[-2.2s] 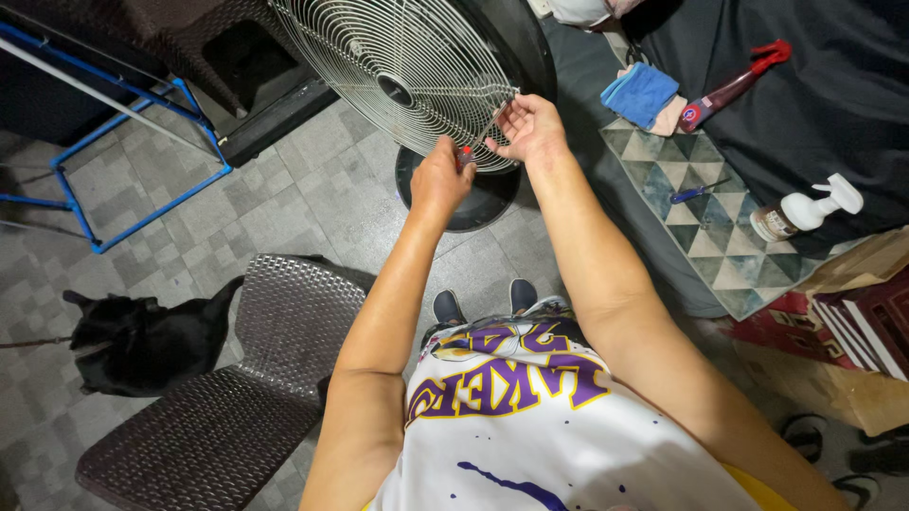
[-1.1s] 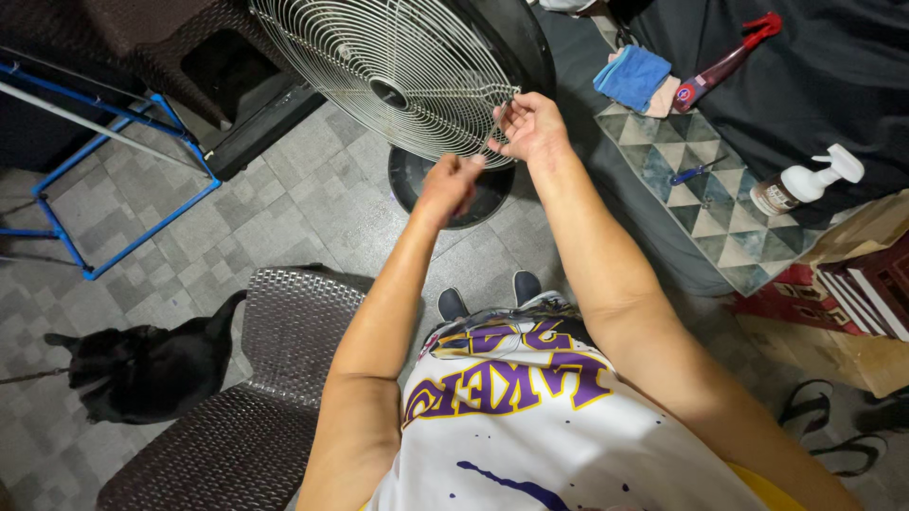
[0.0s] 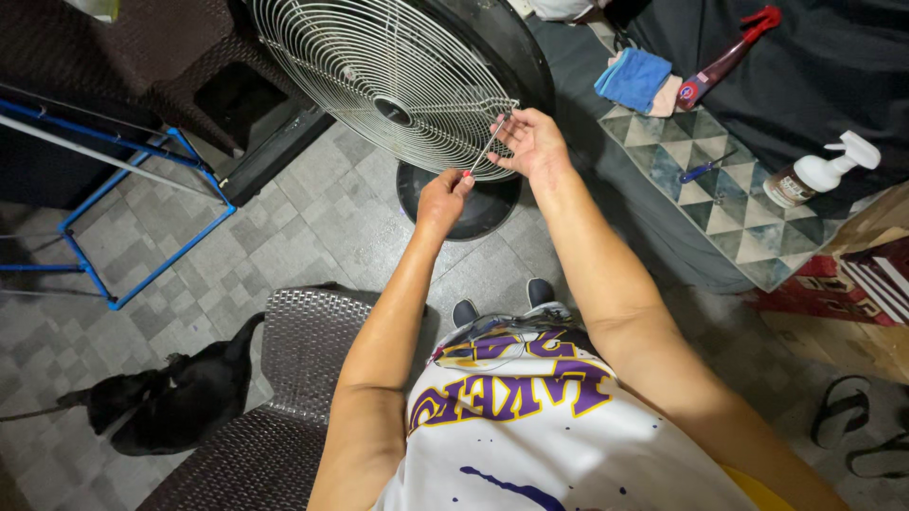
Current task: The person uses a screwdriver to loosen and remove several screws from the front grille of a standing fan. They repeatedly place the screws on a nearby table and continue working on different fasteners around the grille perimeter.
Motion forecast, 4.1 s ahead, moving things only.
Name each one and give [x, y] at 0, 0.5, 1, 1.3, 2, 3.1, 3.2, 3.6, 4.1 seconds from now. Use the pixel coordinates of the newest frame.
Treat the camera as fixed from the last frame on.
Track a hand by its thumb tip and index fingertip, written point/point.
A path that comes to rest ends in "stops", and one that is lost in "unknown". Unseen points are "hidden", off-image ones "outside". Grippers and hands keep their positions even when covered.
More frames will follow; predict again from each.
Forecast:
red-handled screwdriver: [470, 169] [473, 172] [472, 176] [472, 175] [521, 204] [649, 271] [650, 269] [639, 273] [614, 260]
small metal screw: [513, 111] [514, 113] [514, 117] [514, 119] [574, 163] [693, 266] [691, 266] [677, 268] hidden
left hand: [470, 179]/[466, 177] [473, 184]/[466, 179] [472, 187]/[466, 180] [471, 187]/[464, 181] [515, 218]/[508, 206] [643, 278]/[639, 270] [642, 277]/[639, 267] [634, 280]/[628, 273] [615, 261]/[611, 256]
right hand: [516, 110]/[514, 116] [519, 113]/[516, 120] [521, 117]/[515, 121] [520, 120]/[513, 121] [579, 167]/[572, 165] [694, 263]/[691, 265] [691, 263]/[689, 265] [681, 266]/[678, 270] [681, 245]/[676, 250]

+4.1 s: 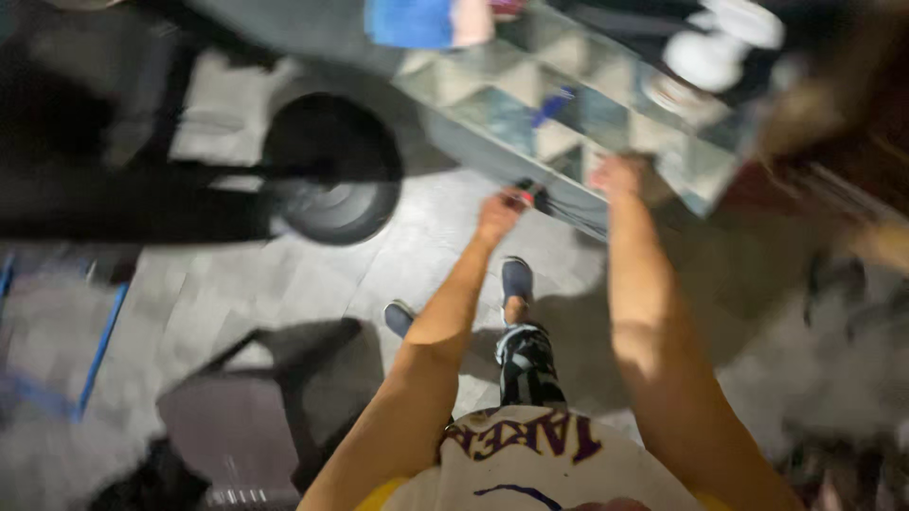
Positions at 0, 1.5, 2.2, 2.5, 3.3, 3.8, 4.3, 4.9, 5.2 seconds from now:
red-handled screwdriver: [530, 197] [243, 218] [248, 208] [250, 208] [250, 209] [249, 210] [270, 207] [264, 216] [287, 214]
small metal screw: hidden [247, 139] [247, 139] [247, 139] [247, 139] [248, 137] [266, 137] [273, 140] [276, 141]
left hand: [531, 200]/[527, 193] [246, 239]/[239, 223] [253, 227]/[244, 213] [257, 227]/[247, 212] [256, 228]/[246, 213] [255, 230]/[247, 215] [266, 221]/[276, 217] [270, 227]/[263, 231] [274, 222]/[299, 228]
right hand: [606, 156]/[606, 162] [272, 127]/[279, 122] [265, 119]/[272, 115] [263, 123]/[272, 121] [261, 129]/[265, 123] [257, 132]/[261, 128] [272, 130]/[281, 131] [274, 133]/[287, 135] [279, 133]/[291, 134]

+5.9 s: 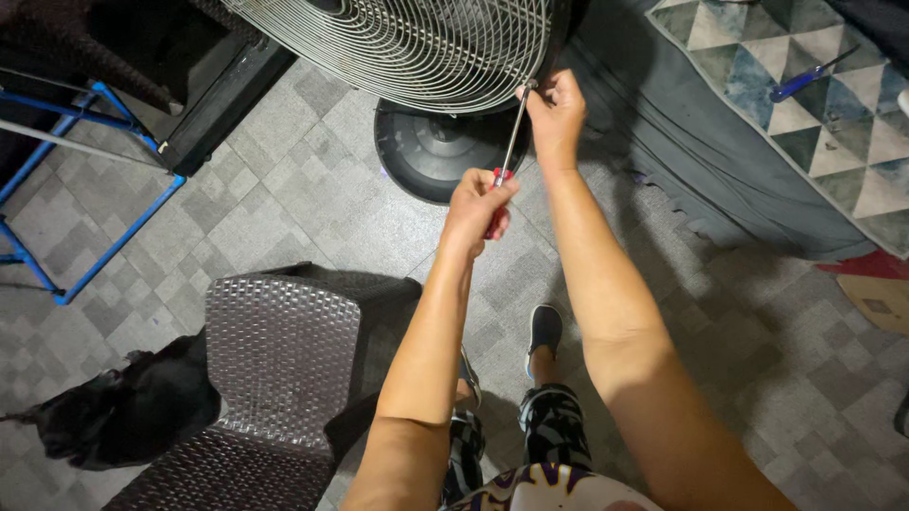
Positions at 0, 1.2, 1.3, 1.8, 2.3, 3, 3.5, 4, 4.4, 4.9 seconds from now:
left hand: [511, 177]/[504, 189] [490, 181]/[479, 187] [491, 187]/[475, 190] [496, 189]/[477, 191] [500, 189]/[483, 191] [502, 186]/[488, 185] [496, 188]/[481, 183] [505, 184]/[491, 182] [510, 183]/[504, 179] [509, 189]/[494, 193]
right hand: [522, 87]/[538, 85] [535, 96]/[527, 99] [533, 97]/[527, 100] [537, 95]/[530, 99] [539, 94]/[530, 100] [541, 93]/[533, 102] stops

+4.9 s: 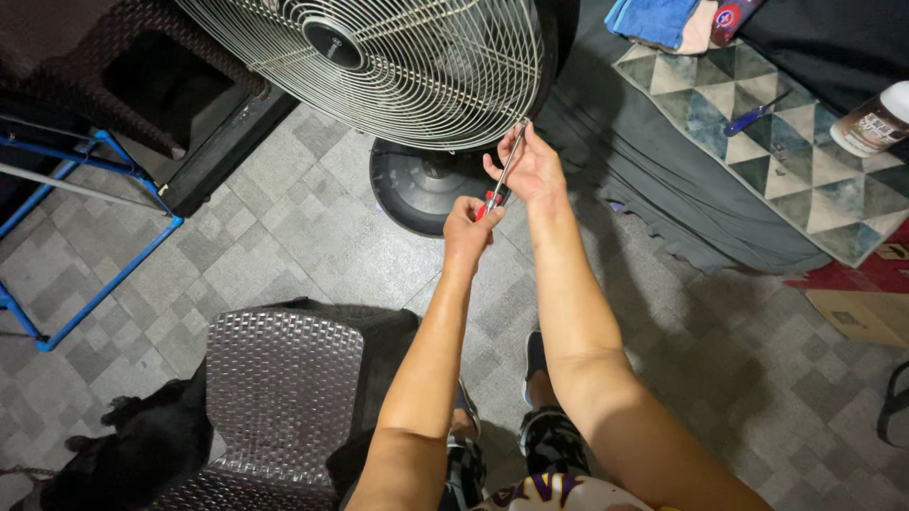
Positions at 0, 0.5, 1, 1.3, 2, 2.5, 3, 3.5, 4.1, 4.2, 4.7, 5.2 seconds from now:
red-handled screwdriver: [497, 190] [501, 193] [494, 191] [492, 192] [487, 197] [493, 198] [554, 215] [686, 234] [684, 243] [683, 244] [689, 240] [701, 237]
small metal screw: [524, 122] [524, 121] [528, 121] [527, 124] [523, 132] [535, 135] [672, 149] [882, 176] [851, 189] stops
left hand: [500, 207]/[486, 212] [504, 209]/[496, 213] [490, 207]/[485, 203] [496, 213]/[483, 207] [476, 202]/[481, 208] [480, 204]/[485, 211] [546, 218]/[545, 227] [677, 235]/[672, 240] [679, 243]/[673, 250] [677, 244]/[672, 250] [683, 241]/[677, 248] [695, 238]/[685, 247]
right hand: [529, 124]/[524, 127] [530, 127]/[524, 130] [534, 128]/[529, 131] [534, 129]/[530, 131] [534, 134]/[526, 135] [539, 139]/[534, 139] [612, 179]/[606, 181] [761, 216]/[753, 221] [735, 227]/[740, 230] [732, 229]/[737, 233] [738, 230]/[745, 230] [750, 228]/[728, 230]

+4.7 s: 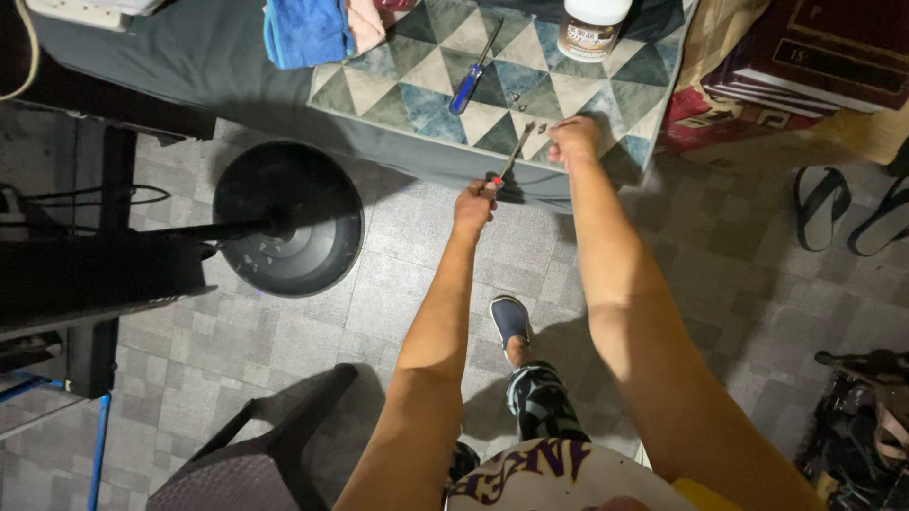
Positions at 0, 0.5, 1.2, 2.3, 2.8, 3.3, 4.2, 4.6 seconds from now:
red-handled screwdriver: [501, 176] [507, 170] [507, 163] [460, 183] [328, 328] [145, 412] [65, 353] [56, 342]
left hand: [494, 183]/[497, 188] [501, 177]/[500, 187] [500, 166]/[492, 161] [457, 186]/[453, 184] [328, 336]/[336, 338] [142, 428]/[155, 418] [59, 366]/[78, 363] [72, 358]/[60, 350]
right hand: [546, 129]/[553, 125] [550, 128]/[537, 135] [541, 131]/[540, 126] [502, 125]/[499, 121] [328, 272]/[325, 265] [96, 367]/[98, 367] [58, 300]/[61, 297] [62, 267]/[63, 266]

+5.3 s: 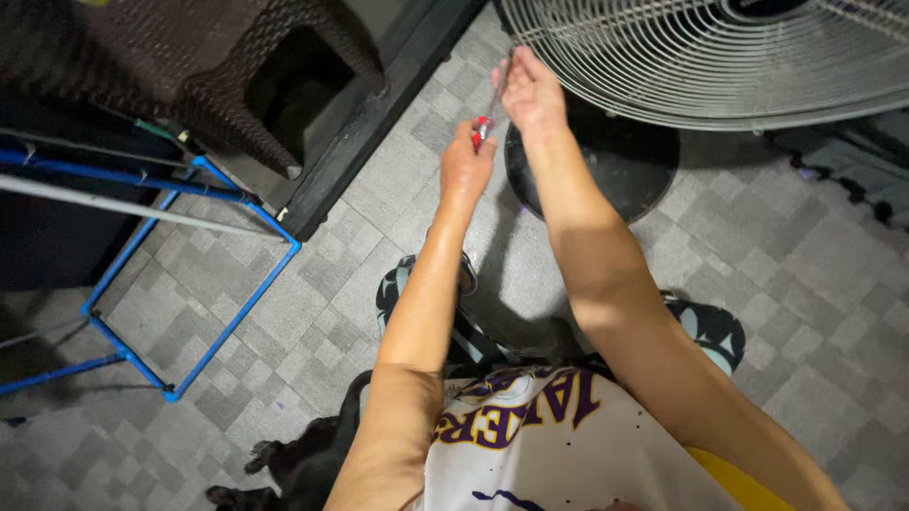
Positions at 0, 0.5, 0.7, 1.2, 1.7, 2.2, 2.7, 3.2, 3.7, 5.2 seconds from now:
red-handled screwdriver: [486, 121] [491, 119] [494, 115] [492, 114] [494, 115] [493, 109] [497, 101] stops
small metal screw: [516, 41] [519, 48] [523, 47] [521, 46] [520, 41] [515, 37] [519, 31] [519, 30] [523, 24] [524, 20]
left hand: [492, 139]/[479, 121] [496, 140]/[482, 128] [497, 139]/[484, 122] [495, 138]/[481, 118] [499, 137]/[485, 121] [495, 125]/[483, 120] [502, 120]/[483, 121] [496, 118]/[477, 120] [492, 112]/[475, 110] [501, 118]/[476, 116]
right hand: [527, 50]/[520, 50] [524, 56]/[516, 58] [528, 52]/[519, 53] [525, 51]/[517, 50] [524, 46]/[516, 48] [521, 43]/[514, 42] [527, 35]/[520, 37] [530, 35]/[521, 35] [532, 30]/[524, 31] [535, 22]/[526, 20]

